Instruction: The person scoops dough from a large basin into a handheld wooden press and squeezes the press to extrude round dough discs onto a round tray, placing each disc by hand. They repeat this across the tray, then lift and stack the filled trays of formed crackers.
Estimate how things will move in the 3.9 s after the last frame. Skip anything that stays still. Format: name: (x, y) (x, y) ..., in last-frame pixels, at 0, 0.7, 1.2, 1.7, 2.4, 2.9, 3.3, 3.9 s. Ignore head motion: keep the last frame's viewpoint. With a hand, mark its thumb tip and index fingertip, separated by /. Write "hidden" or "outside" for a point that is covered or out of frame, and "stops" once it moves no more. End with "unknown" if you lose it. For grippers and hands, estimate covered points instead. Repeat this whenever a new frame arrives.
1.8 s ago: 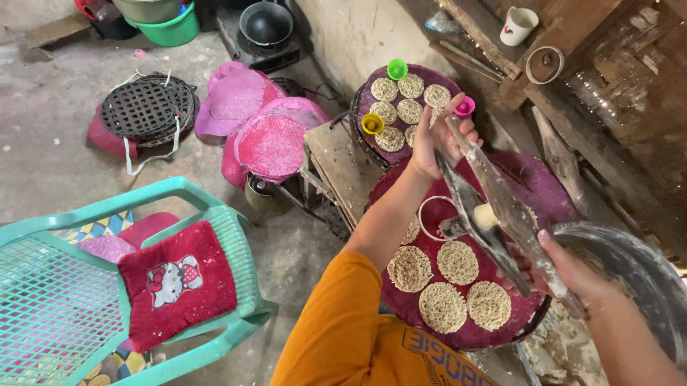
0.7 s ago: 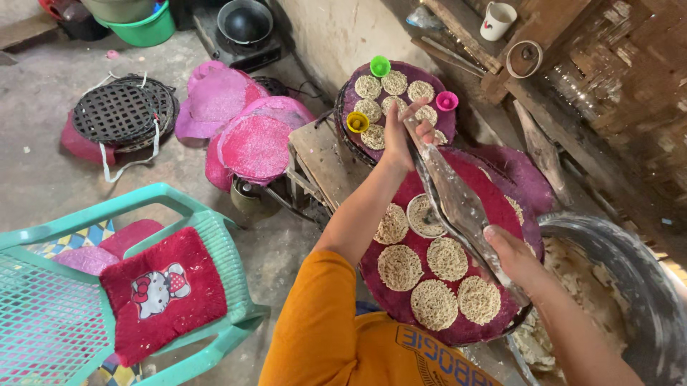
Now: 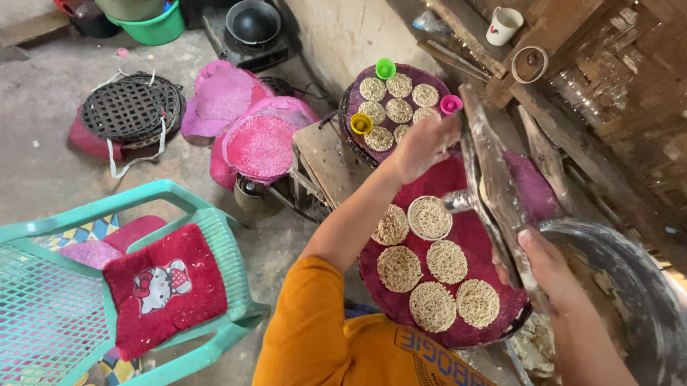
wooden press half with metal barrel: (480, 206) (313, 169) (310, 177) (318, 202) (329, 237) (336, 244) (343, 254) hidden
wooden press plunger: (500, 193) (339, 214) (335, 216) (326, 221) (305, 232) (310, 233) (318, 239) (344, 248)
white plastic ring mold: (429, 218) (429, 218) (429, 218) (434, 214) (521, 258) (496, 321) stops
left hand: (448, 134)/(470, 115) (366, 217)/(354, 184) (360, 219)/(350, 192) (355, 220)/(346, 199) (343, 233)/(337, 219) (352, 238)/(347, 229) (358, 246)/(351, 231) (379, 252)/(376, 226)
right hand: (516, 233)/(496, 243) (433, 240)/(444, 197) (447, 214)/(454, 190) (446, 206)/(454, 206) (527, 256)/(533, 255) (537, 266)/(548, 269) (533, 264)/(523, 265) (482, 344)/(469, 338)

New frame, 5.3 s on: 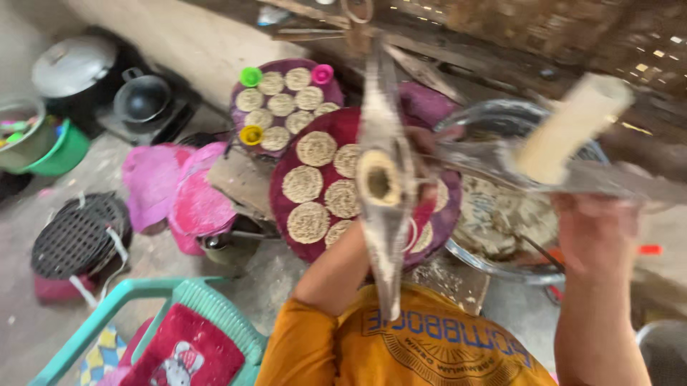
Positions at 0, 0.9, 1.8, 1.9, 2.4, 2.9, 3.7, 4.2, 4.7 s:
wooden press half with metal barrel: (380, 180) (321, 206) (373, 200) (422, 200) (487, 212) (462, 182) (468, 190) (474, 175) (473, 176)
wooden press plunger: (542, 172) (464, 196) (440, 227) (453, 238) (504, 240) (478, 225) (483, 232) (495, 234) (486, 234)
wooden dough spatula: (540, 251) (526, 263) (601, 232) (628, 222) (620, 203) (571, 193) (608, 208) (537, 189) (550, 200)
left hand: (442, 204)/(438, 157) (377, 224)/(368, 194) (417, 217)/(417, 180) (440, 216)/(442, 175) (484, 214)/(488, 192) (458, 187)/(457, 169) (461, 196)/(462, 175) (484, 178)/(484, 157) (475, 173)/(471, 152)
right hand: (557, 201)/(567, 179) (550, 265)/(544, 260) (641, 264)/(622, 252) (661, 263)/(634, 243) (676, 212)/(657, 179) (644, 221)/(625, 184) (575, 210)/(539, 186) (546, 214)/(549, 197) (563, 215)/(580, 207)

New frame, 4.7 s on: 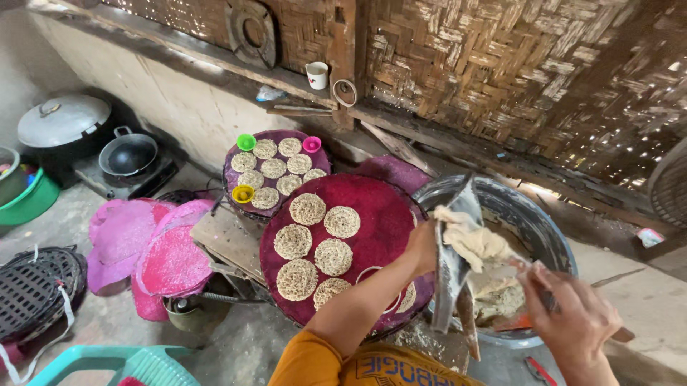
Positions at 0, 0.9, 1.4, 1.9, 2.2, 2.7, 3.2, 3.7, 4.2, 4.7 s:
wooden press half with metal barrel: (451, 244) (472, 253) (374, 203) (393, 262) (393, 260) (395, 276) (397, 280) (412, 288) (386, 274) (396, 293)
wooden press plunger: (467, 300) (453, 300) (450, 270) (491, 262) (463, 263) (422, 270) (436, 261) (437, 264) (402, 255) (414, 278)
wooden dough spatula: (521, 268) (529, 275) (521, 321) stops
left hand: (453, 242)/(448, 222) (460, 251)/(457, 237) (406, 224)/(408, 206) (405, 277)/(415, 244) (395, 269)/(401, 251) (405, 292)/(402, 261) (319, 190)/(363, 164) (338, 188)/(368, 174) (313, 177)/(339, 163) (331, 198)/(358, 191)
right hand: (533, 282)/(546, 275) (554, 301)/(553, 285) (533, 291)/(524, 276) (508, 295)/(477, 244) (449, 299)/(475, 226) (421, 316)/(430, 257) (491, 304)/(438, 307) (477, 292)/(458, 316) (444, 285)/(438, 297) (458, 314)/(456, 325)

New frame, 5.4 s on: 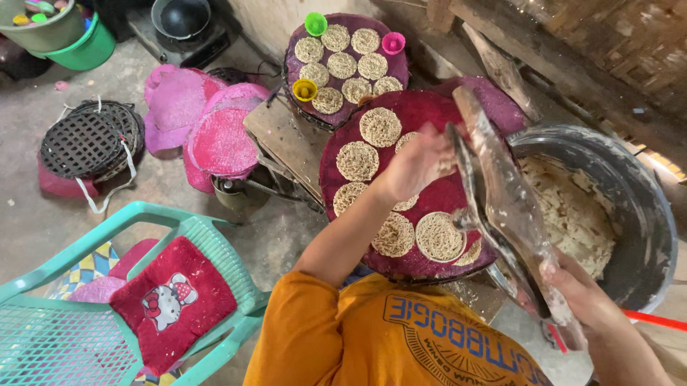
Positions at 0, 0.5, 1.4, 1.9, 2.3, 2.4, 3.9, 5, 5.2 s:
wooden press half with metal barrel: (480, 220) (340, 199) (374, 187) (391, 181) (458, 186) (466, 186) (509, 158) (499, 225) (447, 184)
wooden press plunger: (513, 209) (361, 200) (340, 203) (419, 176) (484, 177) (491, 176) (537, 153) outside (626, 227)
white plastic ring mold: (441, 237) (438, 237) (444, 191) stops
left hand: (443, 158)/(474, 135) (390, 210)/(381, 170) (377, 207)/(367, 170) (419, 202)/(412, 161) (394, 60)/(448, 55) (408, 66)/(455, 61) (508, 163)/(496, 149) (510, 234)/(542, 205) (516, 238)/(527, 198)
right hand: (539, 263)/(520, 257) (460, 223)/(467, 224) (464, 181)/(472, 181) (472, 211)/(447, 212) (527, 209)/(498, 235) (529, 203)/(506, 224) (555, 194)/(540, 199) outside (654, 273)/(674, 251)

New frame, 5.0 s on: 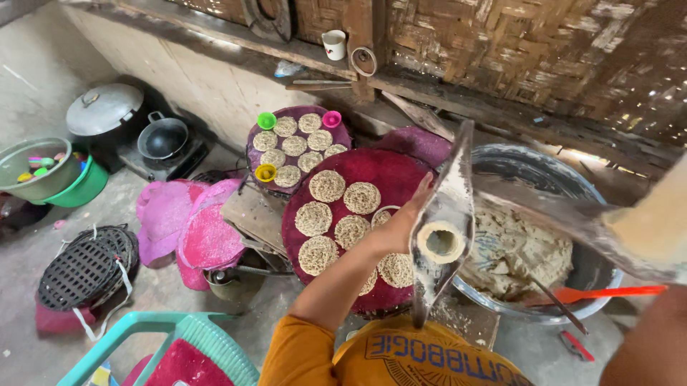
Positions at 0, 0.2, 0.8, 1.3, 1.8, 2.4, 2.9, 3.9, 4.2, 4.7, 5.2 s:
wooden press half with metal barrel: (441, 240) (368, 214) (340, 240) (342, 245) (366, 240) (480, 241) (486, 231) (463, 209) (462, 207) (493, 236) (466, 203)
wooden press plunger: (628, 236) (518, 211) (465, 234) (458, 236) (463, 260) (501, 276) (497, 268) (472, 266) (478, 269) (505, 272) (479, 265)
wooden dough spatula: (553, 298) (553, 298) (591, 281) (557, 285) (545, 292) (585, 256) (631, 260) (622, 218) (595, 236) (576, 234) (608, 216)
left hand: (455, 246)/(467, 213) (439, 245)/(432, 209) (393, 247)/(377, 231) (392, 249)/(381, 228) (410, 252)/(410, 223) (483, 243)/(488, 222) (481, 231)/(481, 212) (467, 214)/(465, 194) (468, 202)/(470, 191) (478, 234)/(482, 214) (468, 219)/(465, 197)
right hand: outside (564, 243)/(570, 220) (597, 283)/(600, 281) (560, 280)/(550, 274) (543, 290)/(544, 290) (616, 273)/(597, 251) (594, 260)/(560, 225) (642, 237)/(645, 213) (626, 246)/(638, 227) (595, 244)/(608, 239) (622, 252)/(613, 221)

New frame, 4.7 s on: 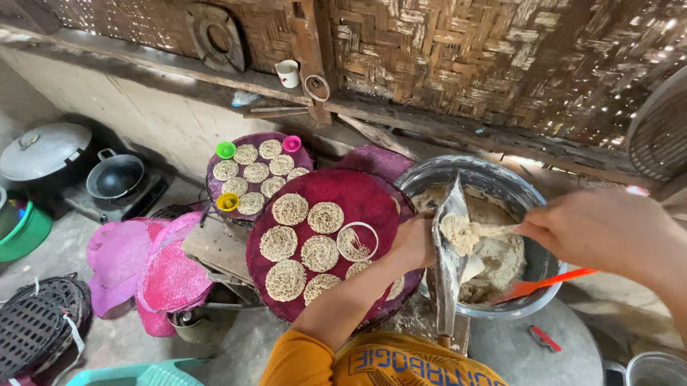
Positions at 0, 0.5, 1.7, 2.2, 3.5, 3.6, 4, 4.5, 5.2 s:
wooden press half with metal barrel: (450, 241) (423, 213) (439, 213) (417, 209) (384, 234) (385, 236) (375, 214) (390, 231) (371, 219)
wooden press plunger: (464, 273) (441, 271) (455, 275) (446, 278) (412, 227) (407, 231) (416, 204) (438, 194) (394, 202)
wooden dough spatula: (513, 229) (538, 211) (506, 256) (505, 255) (495, 302) stops
left hand: (436, 241)/(437, 221) (426, 227)/(421, 207) (441, 213)/(434, 203) (439, 213)/(447, 199) (390, 247)/(389, 224) (391, 250)/(388, 228) (377, 234)/(385, 195) (356, 169)/(353, 99) (292, 144)/(312, 140)
right hand: (529, 237)/(540, 232) (553, 241)/(542, 215) (506, 261)/(513, 251) (518, 262)/(517, 251) (412, 270)/(418, 216) (406, 271)/(412, 218) (446, 259)/(421, 232) (496, 241)/(441, 251) (430, 230)/(425, 242)

